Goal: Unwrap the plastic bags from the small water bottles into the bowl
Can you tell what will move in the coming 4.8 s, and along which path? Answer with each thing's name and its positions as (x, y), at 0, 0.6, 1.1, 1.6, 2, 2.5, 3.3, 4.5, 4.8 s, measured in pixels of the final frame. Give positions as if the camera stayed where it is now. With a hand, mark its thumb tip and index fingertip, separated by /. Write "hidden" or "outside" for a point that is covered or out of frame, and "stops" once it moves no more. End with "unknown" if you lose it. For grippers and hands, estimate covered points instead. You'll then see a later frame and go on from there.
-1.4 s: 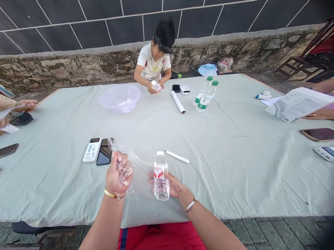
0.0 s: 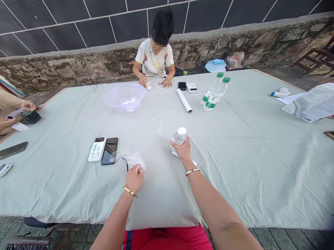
small water bottle with red label: (178, 141) (178, 140) (178, 140) (178, 140) (178, 140) (178, 140) (178, 140) (176, 122) (173, 106)
clear plastic wrap: (131, 160) (158, 189) (152, 172) (148, 165) (159, 169) (151, 163) (132, 134) (125, 99) (129, 97)
left hand: (143, 168)/(143, 173) (162, 186)/(163, 187) (139, 167)/(139, 171) (141, 155)/(142, 157) (156, 169)/(155, 176) (147, 155)/(149, 161) (135, 136)/(134, 133) (128, 97)/(127, 98) (130, 97)/(127, 96)
right hand: (170, 141)/(179, 135) (148, 181)/(140, 181) (167, 172)/(166, 171) (156, 172)/(155, 167) (157, 167)/(157, 163) (153, 167)/(151, 158) (158, 170)/(153, 166) (170, 128)/(176, 128) (168, 110)/(174, 110)

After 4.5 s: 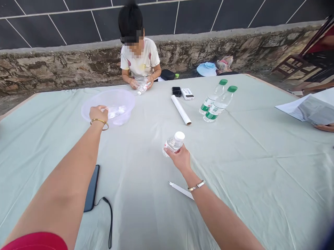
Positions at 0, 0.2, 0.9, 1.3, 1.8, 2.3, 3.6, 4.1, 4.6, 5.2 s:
small water bottle with red label: (174, 144) (167, 119) (164, 111) stops
small water bottle with red label: (143, 88) (143, 88) (143, 88) (143, 88) (143, 88) (143, 88) (143, 88) (142, 107) hidden hidden
clear plastic wrap: (106, 111) (112, 107) (107, 113) (107, 113) (107, 113) (107, 113) hidden hidden hidden hidden
clear plastic wrap: hidden hidden (145, 92) (145, 92) (145, 92) (145, 92) (145, 92) (141, 108) outside outside
left hand: (109, 110)/(108, 111) (113, 108)/(109, 107) (148, 178)/(149, 173) (151, 206)/(153, 200) (151, 227)/(155, 218) (147, 233)/(151, 223) (144, 225)/(147, 230) unknown
right hand: (166, 149)/(173, 148) (161, 123)/(169, 122) (166, 131)/(169, 127) (163, 191)/(159, 182) (166, 217)/(159, 206) (170, 219)/(164, 208) (152, 134)/(155, 130) (144, 113)/(150, 111) (140, 226)/(143, 219) (179, 197)/(178, 202)

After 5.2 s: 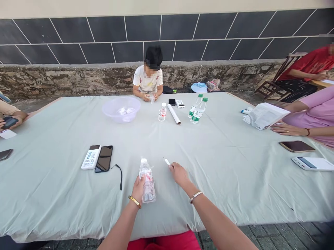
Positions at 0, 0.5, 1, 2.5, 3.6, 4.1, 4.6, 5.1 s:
small water bottle with red label: (147, 181) (148, 178) (148, 181) (154, 180) (167, 171) (166, 169) (165, 151) (165, 152)
clear plastic wrap: (148, 183) (150, 182) (151, 184) (149, 180) (150, 180) (149, 184) (127, 173) (144, 181)
white utility knife: (170, 166) (170, 191) (174, 169) (177, 173) stops
left hand: (144, 173)/(147, 173) (140, 169)/(143, 169) (140, 171)/(144, 174) (142, 166)/(142, 176) (137, 187)/(135, 169) (135, 194)/(129, 195) (129, 186)/(127, 191) (155, 202)/(149, 208)
right hand: (170, 166)/(169, 169) (164, 185)/(158, 187) (174, 169)/(173, 166) (156, 180)/(159, 170) (164, 178)/(171, 163) (165, 175)/(171, 162) (160, 157)/(167, 147) (157, 175)/(148, 172)

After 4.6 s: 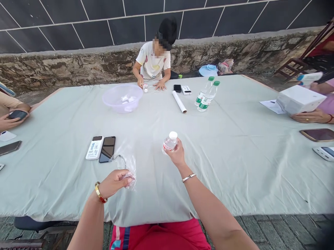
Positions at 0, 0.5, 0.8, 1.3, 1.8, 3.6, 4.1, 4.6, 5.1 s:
small water bottle with red label: (170, 142) (169, 143) (169, 143) (169, 143) (169, 143) (170, 127) (164, 101) (167, 99) (167, 99)
clear plastic wrap: (127, 169) (144, 177) (146, 180) (146, 173) (148, 165) (119, 100) (122, 102) stops
left hand: (132, 178)/(131, 182) (159, 194)/(153, 198) (147, 170)/(144, 174) (146, 164)/(143, 169) (147, 158)/(147, 169) (124, 98)/(120, 95) (135, 127)/(136, 127) (148, 148)/(150, 147) (161, 176)/(163, 176)
right hand: (164, 148)/(172, 137) (161, 168)/(151, 164) (150, 188)/(147, 186) (149, 187)/(148, 183) (148, 167)/(146, 164) (166, 135)/(170, 133) (162, 108)/(167, 105) (166, 121)/(168, 117) (167, 166)/(163, 159)

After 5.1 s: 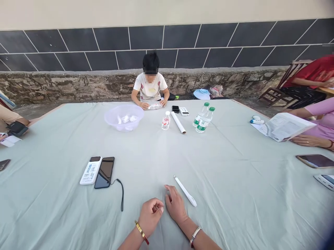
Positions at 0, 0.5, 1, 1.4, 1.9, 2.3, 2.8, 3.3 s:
left hand: (162, 209)/(164, 208) (165, 225)/(167, 223) (167, 228)/(168, 224) (166, 226)/(167, 223) (167, 227)/(168, 224) (166, 226)/(168, 223) (165, 227)/(168, 224) (163, 221)/(165, 218)

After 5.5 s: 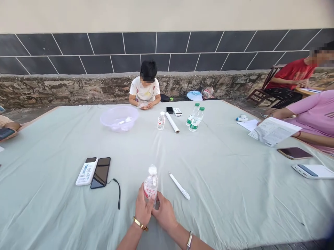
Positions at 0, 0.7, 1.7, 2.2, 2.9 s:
small water bottle with red label: (151, 185) (153, 199) (156, 198) (157, 197) (161, 201)
clear plastic wrap: (151, 185) (153, 200) (155, 199) (156, 199) (159, 202)
white utility knife: (180, 186) (163, 171) (173, 177) (176, 180) (176, 180)
left hand: (152, 192)/(148, 181) (145, 183)/(150, 187) unknown
right hand: (149, 203)/(151, 196) (167, 170)/(161, 170) (171, 180)/(169, 174) (155, 187)/(153, 181) (160, 188)/(156, 187)

